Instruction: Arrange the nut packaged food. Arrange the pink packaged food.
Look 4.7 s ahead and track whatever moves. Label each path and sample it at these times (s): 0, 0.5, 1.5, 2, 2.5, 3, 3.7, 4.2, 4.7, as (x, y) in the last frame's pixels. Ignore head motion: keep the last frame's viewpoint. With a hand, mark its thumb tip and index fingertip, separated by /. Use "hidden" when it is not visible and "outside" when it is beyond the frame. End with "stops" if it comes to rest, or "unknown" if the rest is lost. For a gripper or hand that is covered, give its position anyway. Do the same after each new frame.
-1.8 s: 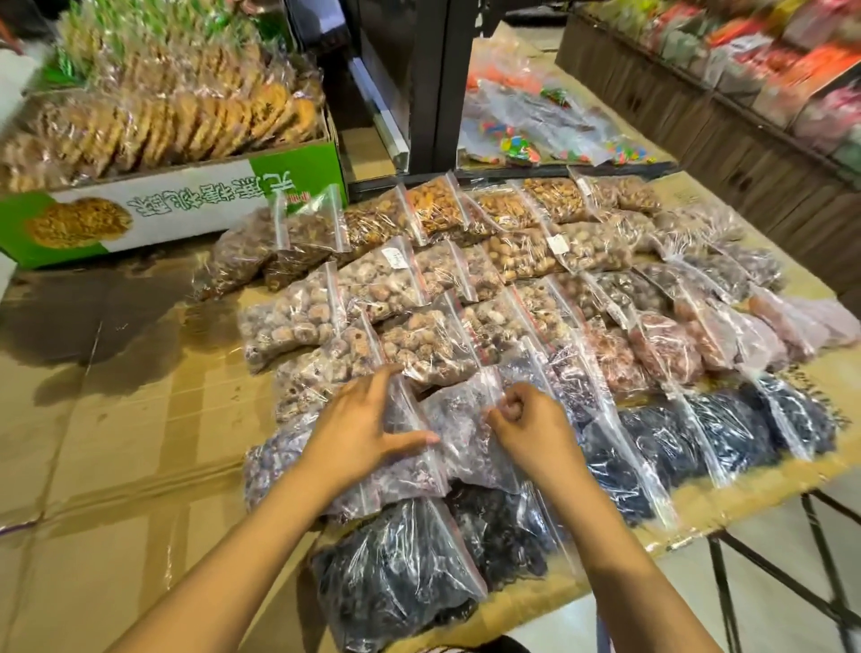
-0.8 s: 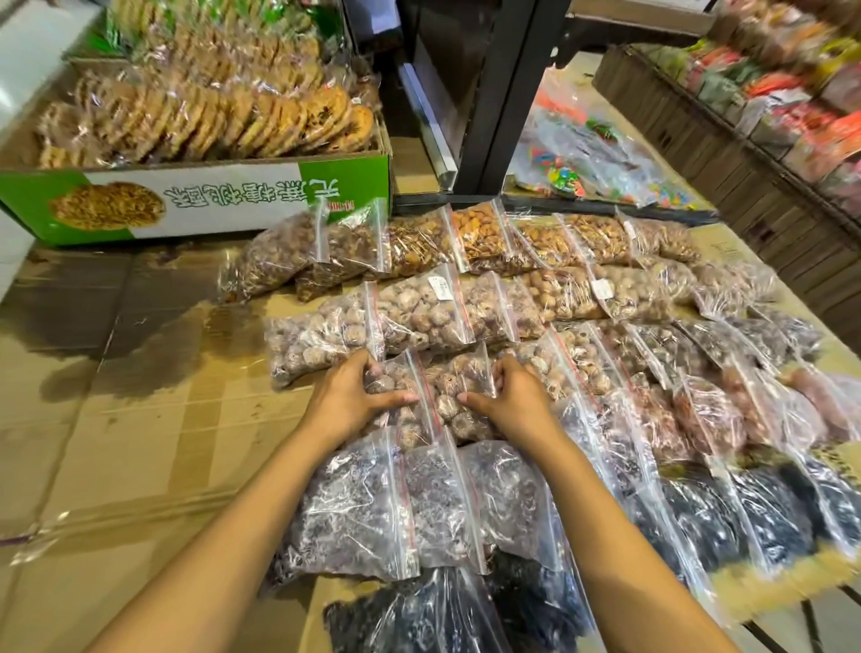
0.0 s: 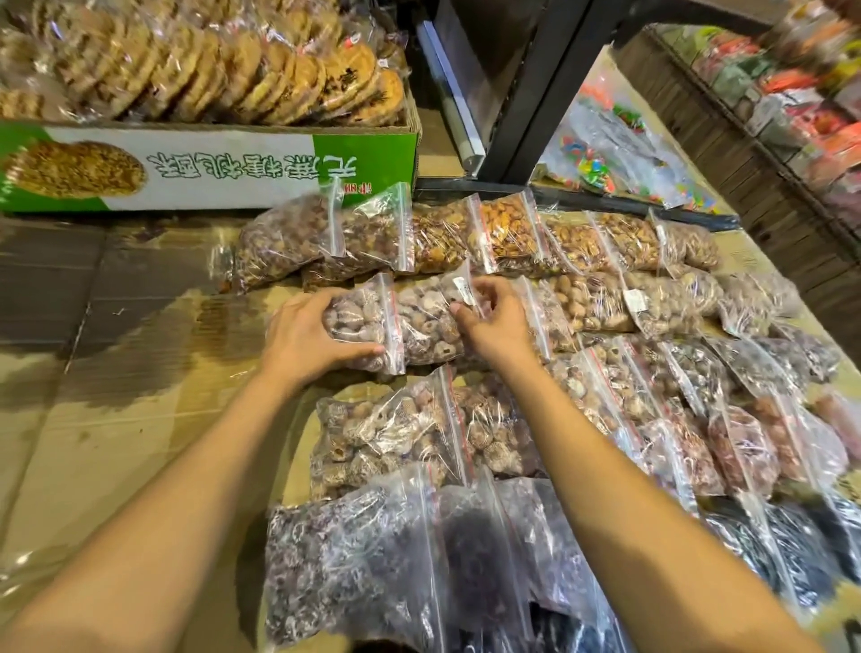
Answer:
bag of pale round nuts: (347, 323) (328, 337) stops
bag of black dried fruit: (849, 539) (849, 539) (849, 539) (849, 539) (849, 539) (849, 539) (828, 534) outside (857, 535)
bag of black dried fruit: (796, 554) (796, 554) (796, 554) (796, 554) (796, 554) (796, 554) (775, 551) (832, 565) (812, 563)
bag of pale pink snacks: outside outside outside outside outside outside outside outside (846, 427)
left hand: (384, 347)/(349, 292) (450, 394)/(410, 314) (624, 536)/(535, 449) outside/(476, 649) outside outside/(789, 588) outside/(777, 515) outside/(860, 485) outside/(851, 387)
right hand: (450, 311)/(466, 286) (547, 413)/(584, 376) (677, 577)/(686, 524) outside/(601, 588) outside/(586, 598) (853, 600)/outside outside/(837, 497) outside outside

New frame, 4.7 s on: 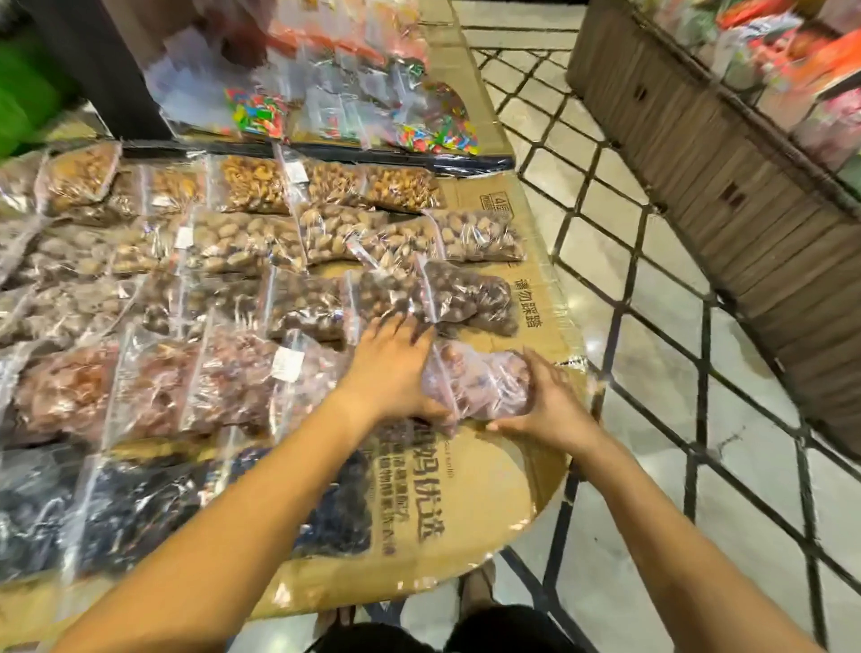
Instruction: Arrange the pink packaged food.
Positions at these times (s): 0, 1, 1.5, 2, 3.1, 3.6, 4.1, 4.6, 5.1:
bag of pale pink snacks: (484, 382) (473, 375) (468, 370) (489, 375) (489, 375) (489, 375) (483, 370) (460, 373) (442, 358)
bag of pale pink snacks: (397, 377) (405, 383) (405, 381) (399, 382) (370, 381) (370, 381) (370, 381) (405, 384) (393, 363)
labelled bag of pink snacks: (309, 384) (309, 384) (313, 388) (322, 389) (307, 375) (296, 371) stops
left hand: (451, 414)/(430, 322) (457, 306)/(456, 330) (391, 395)/(332, 334) (322, 427)/(309, 346) (238, 409)/(223, 315) (230, 401)/(194, 315) (152, 364)/(109, 325) (415, 434)/(406, 333) (408, 391)/(390, 315)
right hand: (487, 428)/(522, 344) (500, 413)/(495, 333) (463, 412)/(440, 312) (366, 443)/(359, 335) (300, 419)/(303, 315) (292, 432)/(287, 309) (381, 417)/(412, 311) (459, 414)/(461, 328) (455, 397)/(454, 322)

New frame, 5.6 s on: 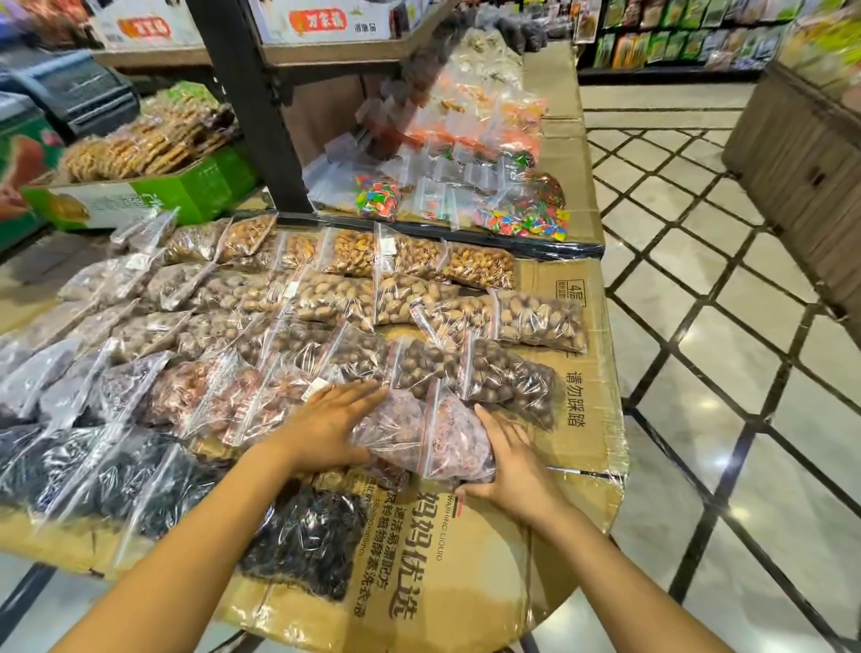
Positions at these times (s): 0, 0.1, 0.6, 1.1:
bag of pale pink snacks: (460, 438) (458, 438) (452, 435) (476, 444)
bag of pale pink snacks: (393, 427) (391, 427) (393, 428) (382, 441)
left hand: (380, 454)/(392, 384) (378, 452)/(391, 384) (380, 464)/(367, 392) (308, 467)/(280, 409)
right hand: (452, 490)/(479, 400) (452, 492)/(479, 401) (453, 498)/(474, 402) (389, 491)/(431, 411)

